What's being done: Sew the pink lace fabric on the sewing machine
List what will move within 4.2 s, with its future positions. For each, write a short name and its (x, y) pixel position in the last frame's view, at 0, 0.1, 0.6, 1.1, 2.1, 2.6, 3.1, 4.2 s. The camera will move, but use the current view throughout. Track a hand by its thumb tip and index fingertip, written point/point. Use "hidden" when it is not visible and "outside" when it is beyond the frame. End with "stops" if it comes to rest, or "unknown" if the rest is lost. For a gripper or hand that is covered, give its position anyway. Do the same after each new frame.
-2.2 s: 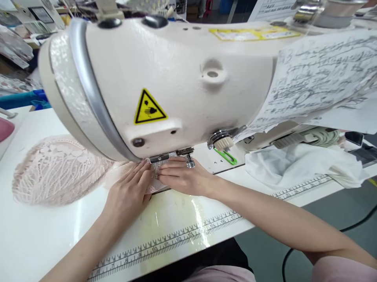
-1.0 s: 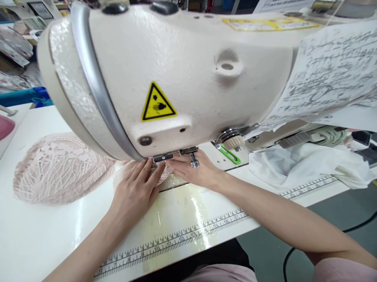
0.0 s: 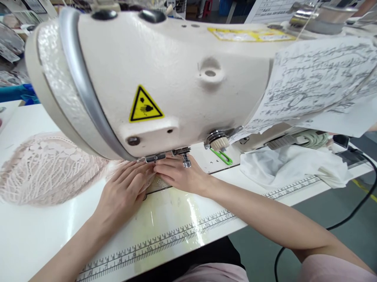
pink lace fabric piece: (133, 169) (132, 169) (131, 171) (133, 170) (139, 170) (139, 169) (143, 169) (131, 168)
left hand: (144, 180)/(152, 176) (144, 180)/(150, 173) (140, 180)/(151, 165) (140, 178)/(150, 164) (150, 181)/(154, 165) (153, 180)/(156, 165) (149, 183)/(155, 173) (144, 181)/(154, 167)
right hand: (159, 169)/(156, 172) (157, 171)/(154, 171) (160, 175)/(154, 181) (157, 175)/(154, 180) unknown

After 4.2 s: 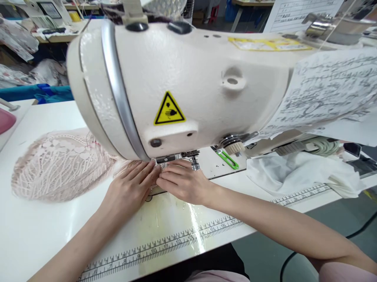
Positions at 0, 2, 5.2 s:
pink lace fabric piece: (139, 168) (142, 167) (90, 103)

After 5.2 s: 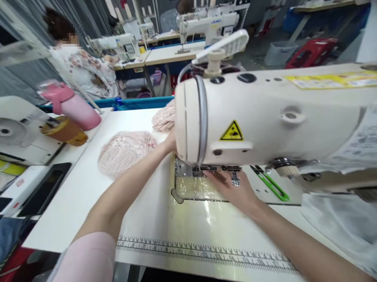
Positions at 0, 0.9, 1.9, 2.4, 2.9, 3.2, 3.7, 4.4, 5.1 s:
pink lace fabric piece: (126, 153) (151, 163) (187, 195) (187, 193) (186, 191) (185, 191) (179, 192) (185, 181) (180, 179)
right hand: (209, 172)/(204, 169) (208, 170)/(209, 176) (215, 174)/(206, 177) (214, 172)/(206, 177) (215, 172)/(206, 177) (214, 173)/(206, 175) (215, 181)/(204, 185) (208, 189)/(204, 190) (204, 189)/(197, 190)

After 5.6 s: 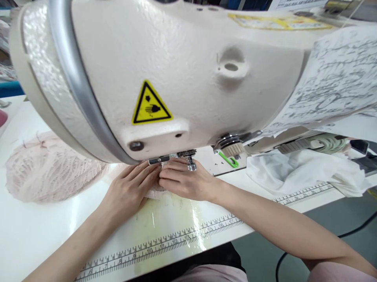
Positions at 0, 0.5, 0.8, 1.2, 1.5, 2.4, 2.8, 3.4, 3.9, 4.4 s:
pink lace fabric piece: (140, 177) (138, 176) (134, 176) (132, 174) (133, 174) (139, 173) (140, 172) (143, 173) (138, 172) (137, 172)
left hand: (148, 184)/(161, 168) (145, 183)/(161, 167) (141, 181)/(160, 166) (138, 180)/(157, 164) (139, 181)/(156, 164) (152, 180)/(156, 161) (155, 180)/(156, 162) (149, 181)/(160, 170) (144, 181)/(155, 169) (148, 183)/(156, 167)
right hand: (168, 174)/(167, 180) (165, 178)/(162, 184) (160, 181)/(154, 186) (158, 180)/(153, 184) (159, 179)/(156, 183) (171, 166)/(168, 173) unknown

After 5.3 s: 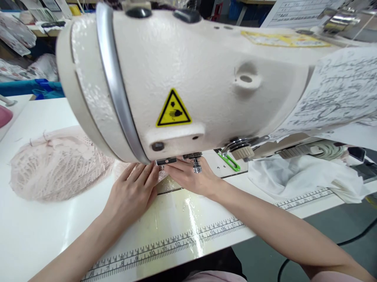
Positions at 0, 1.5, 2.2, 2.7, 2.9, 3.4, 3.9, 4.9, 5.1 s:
pink lace fabric piece: (141, 171) (137, 174) (138, 178) (140, 178) (140, 177) (140, 177) (141, 174) stops
left hand: (156, 182)/(160, 166) (150, 182)/(152, 168) (154, 192)/(158, 181) (150, 190)/(161, 166) (146, 187)/(161, 166) (153, 188)/(160, 166) (158, 187)/(161, 165) (155, 185)/(163, 177) (153, 183)/(159, 175)
right hand: (181, 165)/(168, 165) (165, 180)/(161, 181) (162, 193)/(159, 197) (156, 197)/(156, 197) (156, 197)/(156, 198) (161, 191)/(161, 193) (170, 179)/(166, 185) (175, 171)/(169, 177) (167, 178)/(164, 183)

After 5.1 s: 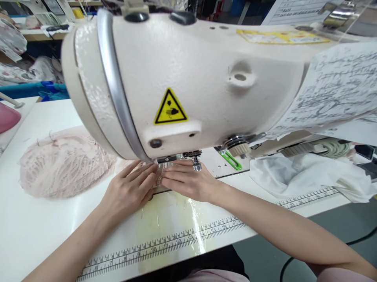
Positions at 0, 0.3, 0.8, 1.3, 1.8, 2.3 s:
pink lace fabric piece: (141, 171) (140, 170) (139, 167) (137, 164) stops
left hand: (154, 182)/(160, 173) (153, 177)/(153, 173) (150, 175)/(150, 174) (152, 176)/(159, 163) (155, 178)/(162, 164) (154, 178)/(163, 166)
right hand: (168, 177)/(165, 181) (168, 175)/(161, 180) (170, 170)/(162, 175) (178, 163)/(168, 166) unknown

